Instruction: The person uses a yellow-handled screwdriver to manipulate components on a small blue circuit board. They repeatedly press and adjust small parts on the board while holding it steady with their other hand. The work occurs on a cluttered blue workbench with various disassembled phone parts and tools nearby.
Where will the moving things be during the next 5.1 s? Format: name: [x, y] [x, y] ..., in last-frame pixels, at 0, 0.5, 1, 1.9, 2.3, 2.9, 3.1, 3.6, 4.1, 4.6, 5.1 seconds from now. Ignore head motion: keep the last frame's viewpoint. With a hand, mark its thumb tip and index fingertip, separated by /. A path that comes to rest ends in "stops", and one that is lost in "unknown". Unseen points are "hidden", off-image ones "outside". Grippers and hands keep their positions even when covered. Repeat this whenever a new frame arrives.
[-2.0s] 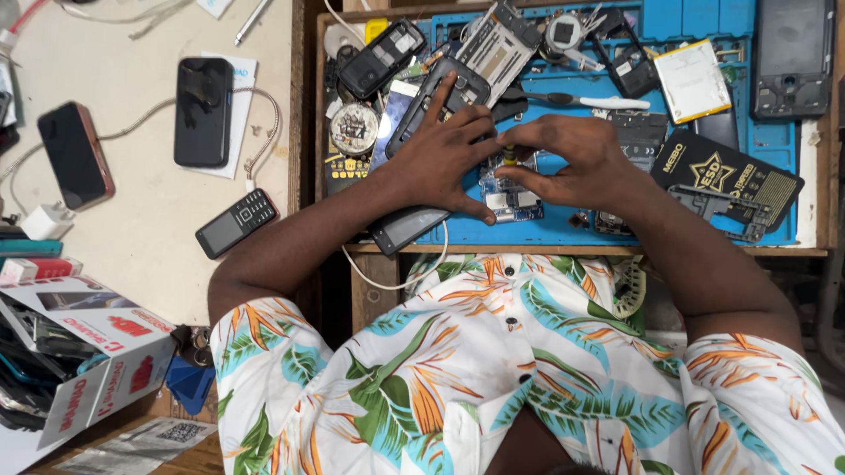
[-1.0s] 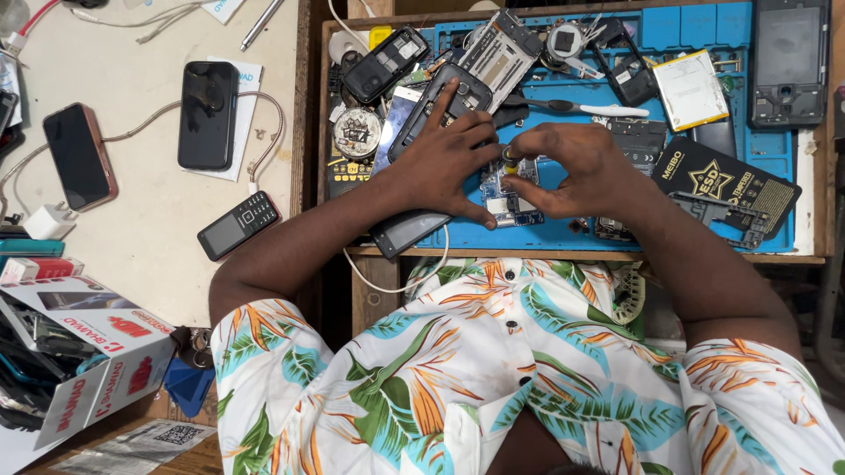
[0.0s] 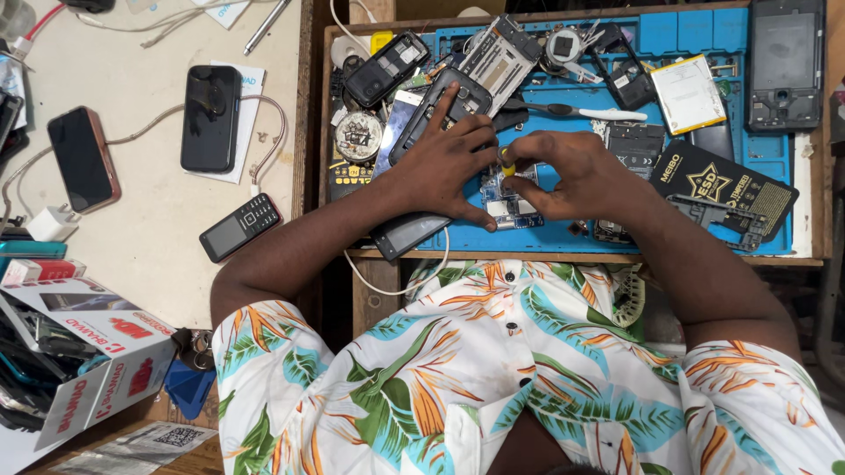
left hand: [492, 232]/[492, 157] [492, 232]/[494, 155] [491, 233]/[501, 148] [494, 230]/[499, 147] [492, 230]/[496, 150] [492, 232]/[492, 155] [492, 231]/[491, 157] [491, 230]/[491, 156] [492, 231]/[491, 156] [491, 233]/[500, 147] [492, 233]/[505, 145]
right hand: [509, 187]/[512, 157] [504, 197]/[504, 159] [504, 188]/[501, 144] [499, 183]/[506, 145] [498, 188]/[505, 149] [503, 194]/[509, 153] [504, 195]/[507, 155] [499, 193]/[499, 152] [491, 195]/[489, 146] [505, 186]/[505, 142] [507, 186]/[506, 145]

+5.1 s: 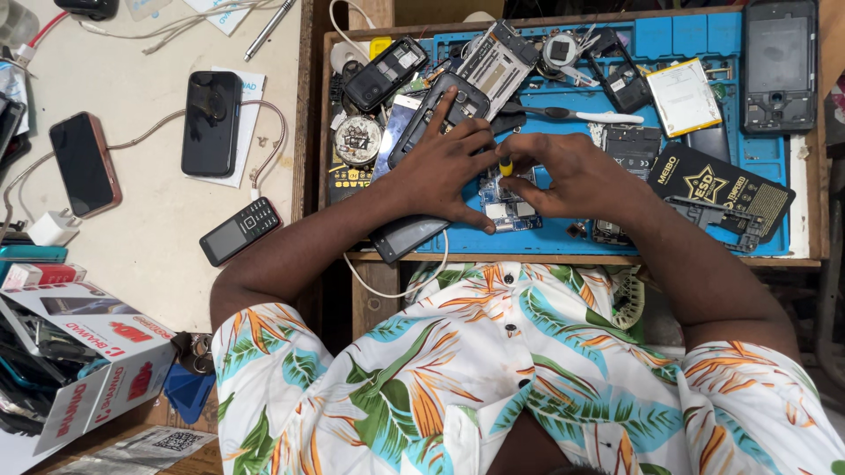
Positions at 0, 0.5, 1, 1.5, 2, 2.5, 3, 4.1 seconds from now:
left hand: [492, 235]/[504, 147] [491, 234]/[501, 152] [490, 235]/[500, 151] [490, 235]/[498, 152] [488, 234]/[498, 153] [490, 234]/[491, 156] stops

